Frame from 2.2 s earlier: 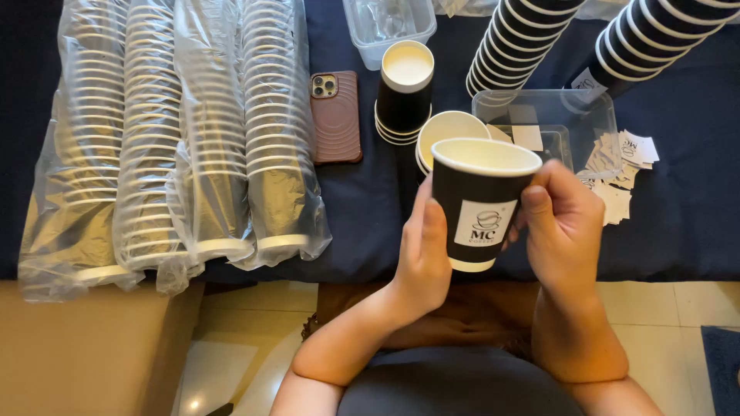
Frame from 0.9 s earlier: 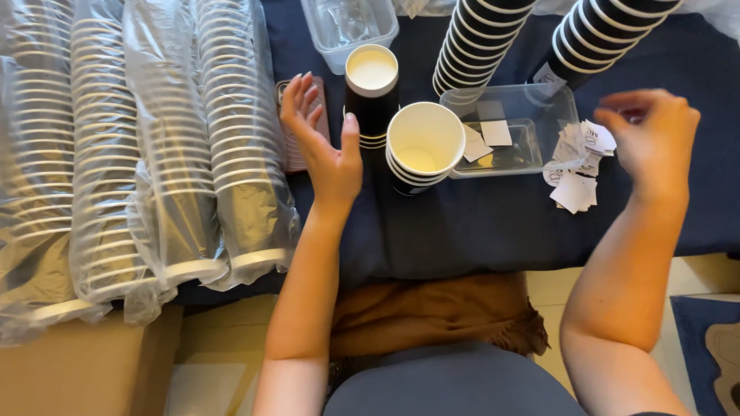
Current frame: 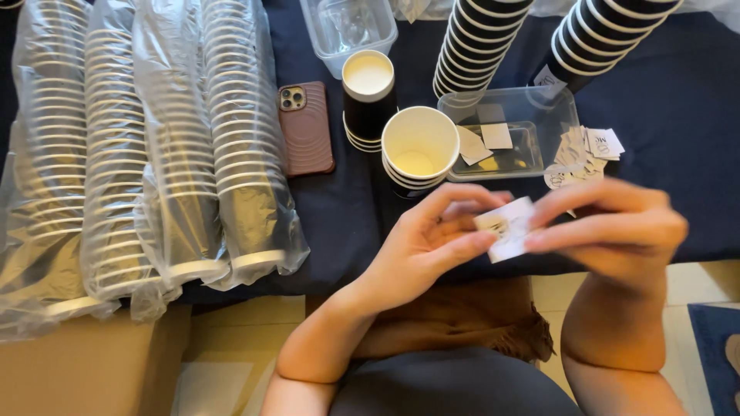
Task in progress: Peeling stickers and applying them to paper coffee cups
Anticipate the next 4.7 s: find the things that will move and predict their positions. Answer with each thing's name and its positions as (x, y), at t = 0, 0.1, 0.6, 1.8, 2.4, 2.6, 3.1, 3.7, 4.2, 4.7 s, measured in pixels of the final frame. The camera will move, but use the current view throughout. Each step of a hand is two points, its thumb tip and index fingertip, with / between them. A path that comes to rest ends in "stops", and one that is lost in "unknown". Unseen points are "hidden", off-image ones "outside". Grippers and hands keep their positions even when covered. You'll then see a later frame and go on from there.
white MC Coffee sticker: (508, 229) (492, 224) (452, 204) (448, 214) (450, 215) (450, 215) (449, 216) (475, 220) (416, 207) (455, 195)
white sticker backing paper: hidden hidden hidden hidden hidden hidden hidden hidden (525, 110) (478, 141)
left hand: (485, 240)/(490, 206) (476, 242)/(478, 232) (459, 237)/(445, 204) (460, 252)/(447, 213) (461, 254)/(450, 215) (461, 255)/(449, 215) (461, 256)/(449, 214) (460, 243)/(468, 232) (411, 227)/(385, 202) (440, 225)/(433, 202)
right hand: (551, 231)/(536, 234) (524, 235)/(517, 227) (479, 233)/(480, 225) (478, 245)/(480, 238) (479, 246)/(480, 240) (479, 246)/(480, 240) (478, 244)/(479, 240) (470, 245)/(475, 240) (534, 139)/(537, 131) (471, 201)/(478, 197)

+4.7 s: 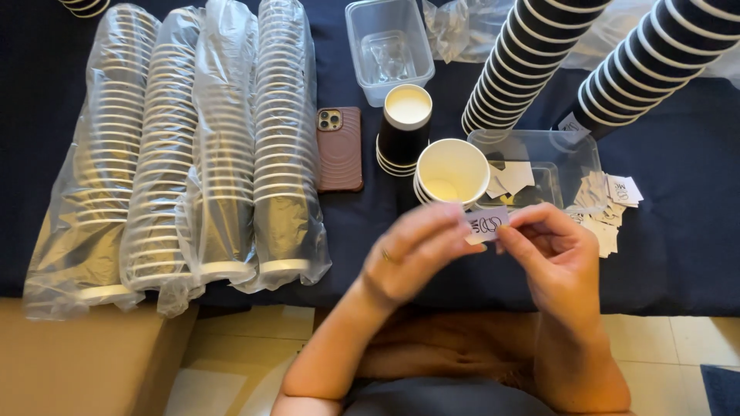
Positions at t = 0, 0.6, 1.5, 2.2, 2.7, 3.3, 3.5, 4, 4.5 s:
black paper cup: (405, 124) (397, 121) (505, 90) (446, 198) (462, 217) (465, 226) (466, 226) (477, 234) (481, 229)
white MC Coffee sticker: (486, 224) (365, 39) hidden (547, 180) (501, 252) (478, 242) (477, 242) (483, 243) (489, 249)
left hand: (467, 251)/(465, 229) (418, 166)/(378, 104) (383, 170)/(327, 132) (464, 243)/(427, 176) (447, 224)/(436, 164) (442, 246)/(444, 169) (476, 242)/(449, 174) (459, 225)/(468, 188) (467, 230)/(458, 171)
right hand: (499, 232)/(505, 228) (376, 138)/(378, 53) (497, 125)/(562, 25) (480, 256)/(554, 211) (528, 231)/(527, 231) (490, 219)/(505, 216) (486, 219)/(505, 220) (485, 219)/(561, 203) (504, 281)/(551, 191)

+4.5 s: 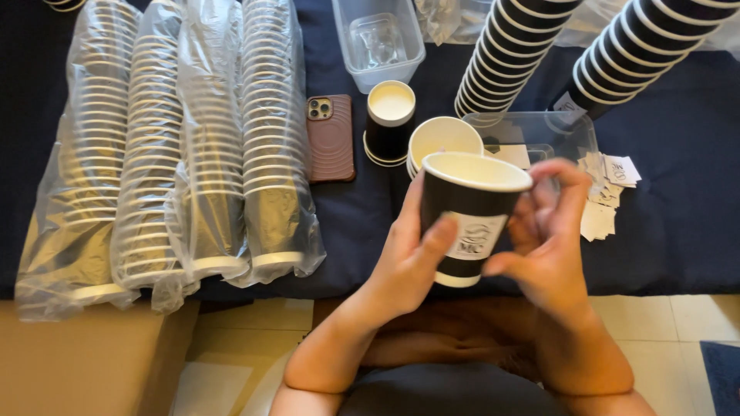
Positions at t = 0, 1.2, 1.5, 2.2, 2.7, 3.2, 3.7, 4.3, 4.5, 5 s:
black paper cup: (468, 216) (448, 145) stops
white MC Coffee sticker: (621, 170) (621, 170) (621, 170) (622, 166) (673, 182) (502, 210) (481, 212) (475, 221) stops
left hand: (450, 218)/(442, 157) (403, 148)/(359, 94) (377, 146)/(346, 99) (422, 250)/(437, 255) (481, 236)/(480, 198) (484, 245)/(477, 223) (480, 258)/(464, 227) (483, 265)/(462, 239) (484, 269)/(465, 242) (487, 271)/(470, 243)
right hand: (490, 270)/(539, 174) (581, 115)/(610, 92) (602, 182)/(612, 163) (623, 184)/(624, 166) (636, 202)/(638, 207) (520, 244)/(515, 226) (498, 251)/(499, 249) (502, 253)/(502, 252) (504, 255)/(504, 256) (507, 259)/(510, 264)

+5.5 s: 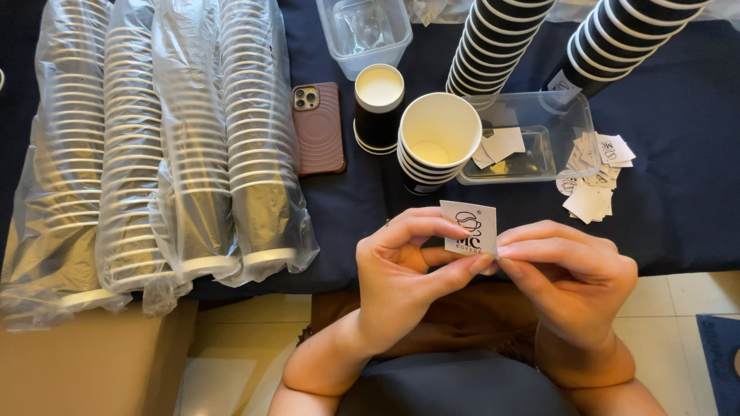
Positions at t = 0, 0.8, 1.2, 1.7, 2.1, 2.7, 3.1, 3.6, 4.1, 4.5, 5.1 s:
black paper cup: (378, 104) (378, 104) (378, 104) (378, 104) (378, 104) (369, 96) (384, 67) (456, 110) (422, 224) (414, 189) (439, 208)
white MC Coffee sticker: (469, 228) (501, 233) (427, 215) (478, 215) (454, 64) (307, 28) (400, 61) (637, 144) (556, 210) (507, 184) (451, 226)
white sticker backing paper: hidden hidden (530, 125) (502, 143) stops
left hand: (481, 269)/(464, 238) (486, 256)/(498, 238) (387, 215)/(404, 216) (475, 252)/(451, 233) (374, 143)/(327, 92) (403, 131)/(347, 90) (404, 132)/(350, 88) (351, 175)/(346, 133) (426, 292)/(436, 186) (426, 227)/(390, 162) (406, 244)/(397, 145)
right hand: (503, 256)/(502, 257) (493, 260)/(495, 255) (557, 145)/(558, 146) (500, 211)/(500, 203) (481, 77)/(482, 81) (360, 121)/(327, 31) (414, 80)/outside (454, 171)/(627, 115) (463, 284)/(558, 222) (537, 206)/(541, 184) (466, 214)/(485, 218)

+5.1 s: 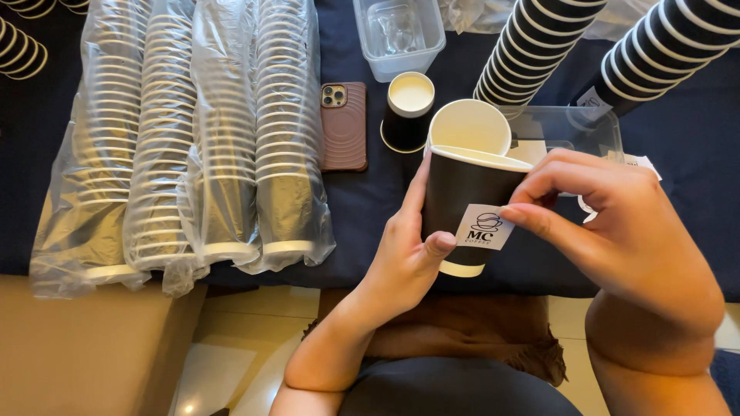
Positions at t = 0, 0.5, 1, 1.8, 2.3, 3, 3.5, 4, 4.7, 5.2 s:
black paper cup: (471, 208) (471, 214) (457, 211) (478, 123) stops
white MC Coffee sticker: (484, 226) (482, 229) (457, 225) hidden hidden hidden hidden hidden hidden hidden
white MC Coffee sticker: (639, 168) (639, 168) (639, 168) (639, 168) (633, 167) (547, 270) (484, 237) (477, 236) (482, 242) (486, 245)
left hand: (445, 238)/(434, 143) (460, 220)/(442, 157) (433, 215)/(425, 155) (397, 143)/(365, 83) (378, 165)/(356, 117) (526, 285)/(544, 254) (486, 254)/(487, 238) (495, 267)/(483, 228) (497, 279)/(487, 234) (498, 283)/(489, 236)
right hand: (501, 215)/(519, 222) (477, 218)/(516, 222) (466, 265)/(516, 210) (485, 187)/(594, 68) (625, 175)/(631, 163) (585, 270)/(557, 271) (535, 240)/(532, 217) (508, 263)/(506, 261) (517, 273)/(511, 271) (518, 277)/(516, 274)

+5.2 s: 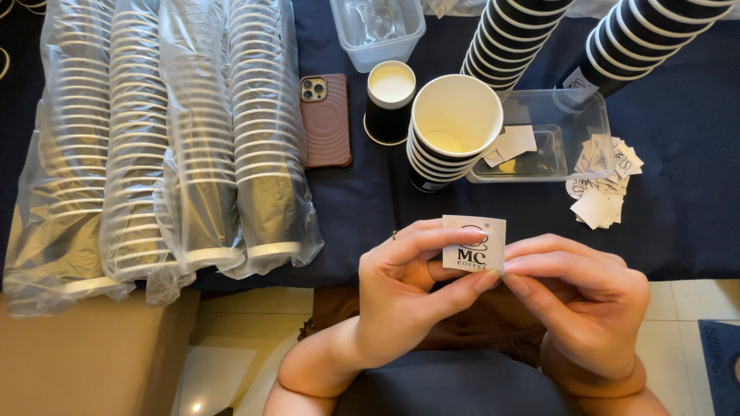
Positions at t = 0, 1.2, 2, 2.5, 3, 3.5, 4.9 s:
black paper cup: (390, 102) (390, 102) (390, 102) (389, 101) (375, 86) (484, 190) (464, 186)
white MC Coffee sticker: (474, 244) (495, 243) (485, 208) (569, 198) (581, 171) (614, 131) (541, 240)
left hand: (487, 285)/(476, 237) (490, 265)/(499, 246) (468, 241)/(452, 218) (397, 148)/(357, 89) (409, 110)/(344, 60) (470, 250)/(504, 248) (490, 246)/(452, 178)
right hand: (508, 276)/(506, 273) (501, 274)/(496, 269) (552, 212)/(517, 206) (579, 197)/(585, 197) (559, 206)/(597, 174) (526, 256)/(605, 147) (579, 215)/(574, 229)

